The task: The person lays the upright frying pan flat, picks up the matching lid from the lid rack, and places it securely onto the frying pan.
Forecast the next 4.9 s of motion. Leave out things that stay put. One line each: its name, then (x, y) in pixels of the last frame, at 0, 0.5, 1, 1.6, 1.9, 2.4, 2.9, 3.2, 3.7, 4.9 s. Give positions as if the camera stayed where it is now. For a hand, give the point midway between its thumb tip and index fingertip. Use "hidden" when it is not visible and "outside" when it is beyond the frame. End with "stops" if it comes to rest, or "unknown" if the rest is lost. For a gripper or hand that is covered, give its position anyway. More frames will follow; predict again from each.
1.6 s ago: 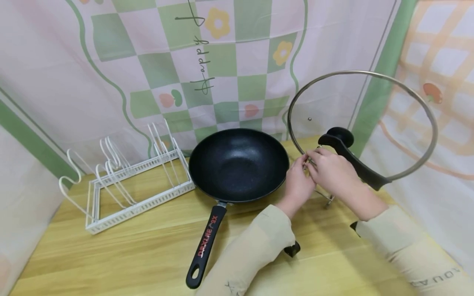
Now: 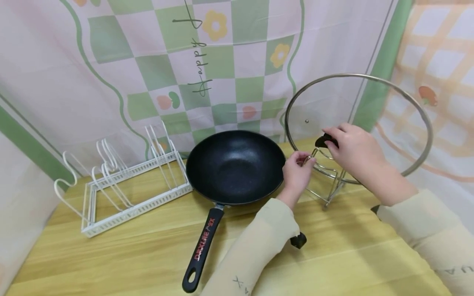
glass pan lid with black handle: (354, 130) (354, 129) (354, 128) (355, 125) (356, 120) (360, 115) (363, 110) (365, 108) (369, 100) (373, 88)
right hand: (336, 135) (335, 140) (334, 141) (336, 140) (338, 137) (340, 132) (340, 128) (343, 125) (349, 120) (353, 111)

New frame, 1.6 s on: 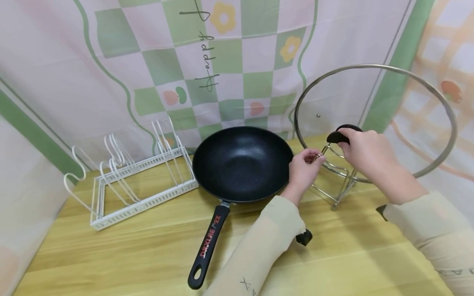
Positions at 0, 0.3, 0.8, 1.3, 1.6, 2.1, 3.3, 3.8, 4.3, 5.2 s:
glass pan lid with black handle: (370, 123) (371, 117) (376, 112) (379, 107) (381, 105) (387, 97) (392, 84) (391, 79) (382, 77) (359, 76)
left hand: (334, 157) (333, 156) (333, 156) (333, 157) (333, 157) (333, 156) (331, 156) (330, 153) (314, 133) (284, 117)
right hand: (348, 138) (350, 135) (353, 130) (354, 126) (356, 123) (363, 118) (368, 109) (368, 106) (362, 104) (336, 105)

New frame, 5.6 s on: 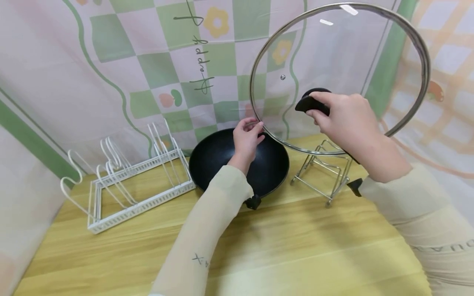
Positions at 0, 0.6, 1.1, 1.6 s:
glass pan lid with black handle: (336, 80) (321, 82) (309, 82) (298, 87)
left hand: (270, 120) (257, 119) (249, 119) (243, 121)
right hand: (318, 104) (307, 106) (297, 105) (292, 102)

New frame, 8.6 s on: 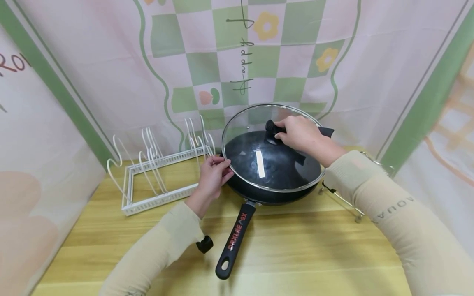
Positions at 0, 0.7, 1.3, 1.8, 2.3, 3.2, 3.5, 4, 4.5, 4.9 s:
glass pan lid with black handle: (275, 147) (272, 153) (270, 156) (269, 158) (267, 160) (266, 163) stops
left hand: (238, 160) (236, 165) (234, 169) (234, 170) stops
right hand: (285, 128) (281, 134) (279, 138) (278, 140) (277, 141) (275, 144) stops

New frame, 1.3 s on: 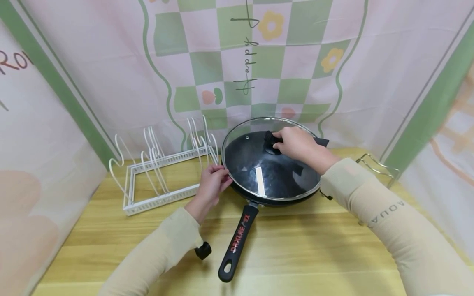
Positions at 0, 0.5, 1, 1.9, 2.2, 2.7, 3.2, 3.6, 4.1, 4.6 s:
glass pan lid with black handle: (273, 157) (273, 159) (270, 161) (269, 164) stops
right hand: (283, 139) (282, 141) (280, 142) (278, 145) stops

